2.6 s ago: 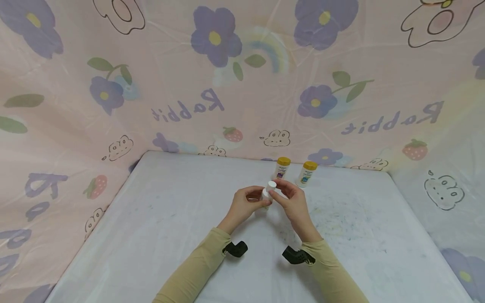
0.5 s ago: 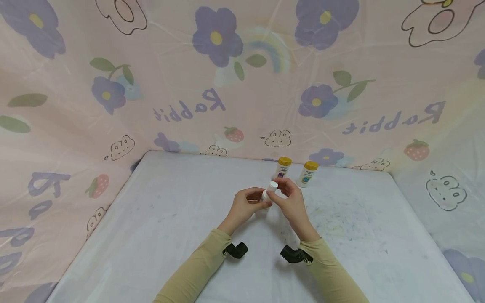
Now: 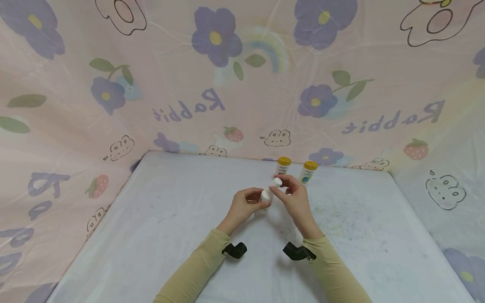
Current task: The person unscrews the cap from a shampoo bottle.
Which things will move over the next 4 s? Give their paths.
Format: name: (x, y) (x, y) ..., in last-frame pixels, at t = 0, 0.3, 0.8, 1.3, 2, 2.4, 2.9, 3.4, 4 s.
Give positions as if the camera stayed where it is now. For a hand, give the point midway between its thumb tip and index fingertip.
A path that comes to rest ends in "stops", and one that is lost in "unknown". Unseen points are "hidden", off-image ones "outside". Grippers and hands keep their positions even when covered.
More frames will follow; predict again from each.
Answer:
small white bottle: (265, 196) (264, 195) (259, 194) (254, 193) (244, 187) (243, 180) (243, 172) (240, 169) (238, 170)
white screw cap: (277, 182) (277, 183) (277, 186) (274, 188) (264, 188) (258, 183) (255, 180) (254, 176) (252, 175)
left hand: (270, 198) (267, 197) (262, 195) (256, 194) (248, 188) (246, 180) (246, 171) (243, 168) (241, 168)
right hand: (275, 182) (277, 183) (276, 185) (272, 186) (265, 189) (260, 184) (256, 181) (255, 176) (253, 175)

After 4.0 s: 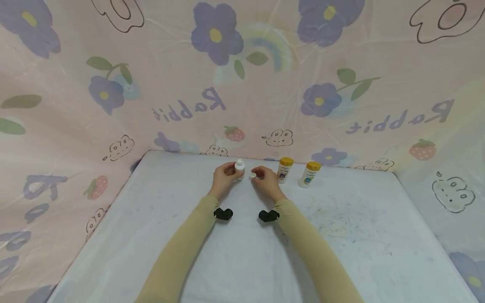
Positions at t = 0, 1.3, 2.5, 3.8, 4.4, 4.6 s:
left hand: (242, 169) (242, 190) (270, 190) (277, 172) (282, 170) (282, 170)
right hand: (254, 175) (269, 182) (301, 185) (291, 163) stops

